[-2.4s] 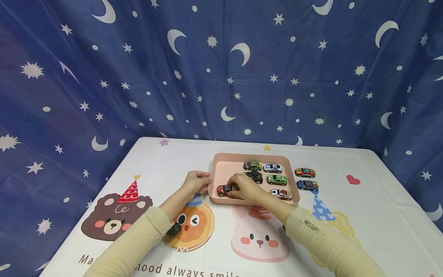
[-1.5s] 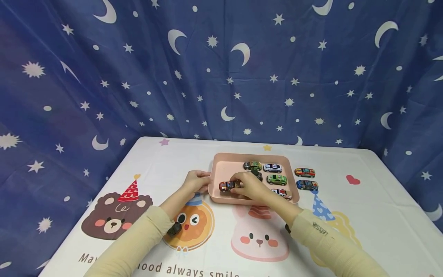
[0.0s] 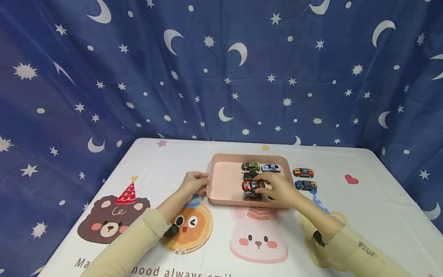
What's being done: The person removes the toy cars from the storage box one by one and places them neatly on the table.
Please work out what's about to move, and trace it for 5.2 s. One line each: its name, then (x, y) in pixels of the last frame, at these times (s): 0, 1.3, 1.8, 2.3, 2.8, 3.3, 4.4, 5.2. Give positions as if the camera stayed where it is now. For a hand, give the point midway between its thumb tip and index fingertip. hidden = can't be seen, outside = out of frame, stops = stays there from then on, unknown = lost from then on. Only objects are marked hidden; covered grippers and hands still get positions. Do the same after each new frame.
red toy car: (253, 185) (300, 183) (310, 190) (310, 197) stops
right hand: (255, 185) (302, 183) (311, 191) (311, 199) (309, 199) (309, 200) (308, 201) (306, 191)

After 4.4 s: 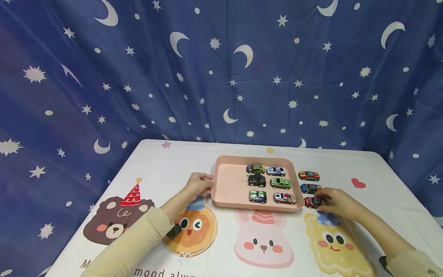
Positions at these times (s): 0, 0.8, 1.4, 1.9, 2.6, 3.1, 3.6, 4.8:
right hand: (314, 204) (312, 194) (302, 182) (288, 171) (271, 164) (261, 165) (257, 168) (256, 170)

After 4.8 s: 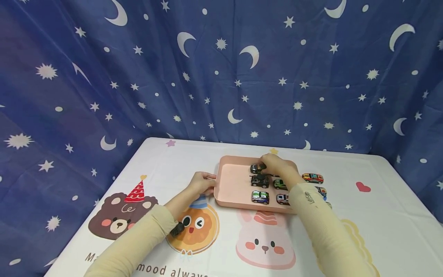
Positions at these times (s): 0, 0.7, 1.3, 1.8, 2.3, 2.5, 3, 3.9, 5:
green and black toy car: (259, 168) (260, 166) (262, 164) (266, 165) (274, 166) (280, 167) (303, 169) (335, 177) (338, 182)
right hand: (259, 171) (262, 168) (263, 166) (267, 166) (275, 166) (280, 167) (303, 171) (336, 178) (340, 184)

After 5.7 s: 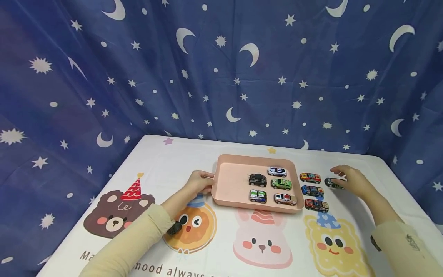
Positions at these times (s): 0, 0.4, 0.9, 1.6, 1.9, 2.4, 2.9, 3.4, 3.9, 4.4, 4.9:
right hand: (330, 176) (322, 175) (309, 172) (289, 170) (278, 169) (262, 172) (258, 176) (254, 176) (254, 180) (256, 178) (258, 179)

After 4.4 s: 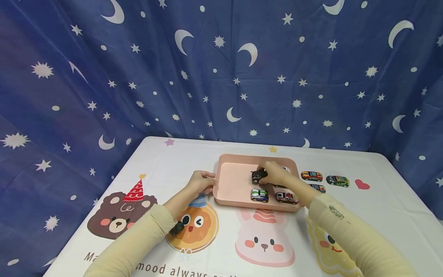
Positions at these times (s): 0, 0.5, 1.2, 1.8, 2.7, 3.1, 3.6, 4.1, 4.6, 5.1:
black toy tank: (260, 176) (261, 176) (265, 175) (276, 176) (310, 179) (324, 183) (337, 187) (342, 191) stops
right hand: (258, 177) (260, 178) (263, 177) (273, 176) (304, 179) (318, 182) (332, 188) (338, 192) stops

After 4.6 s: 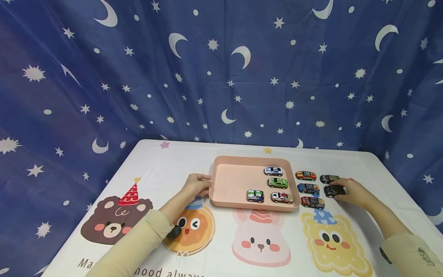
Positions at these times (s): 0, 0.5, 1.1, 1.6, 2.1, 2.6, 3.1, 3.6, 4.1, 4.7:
right hand: (332, 192) (331, 192) (323, 183) (303, 177) (277, 179) (264, 183) (254, 189) (254, 193) stops

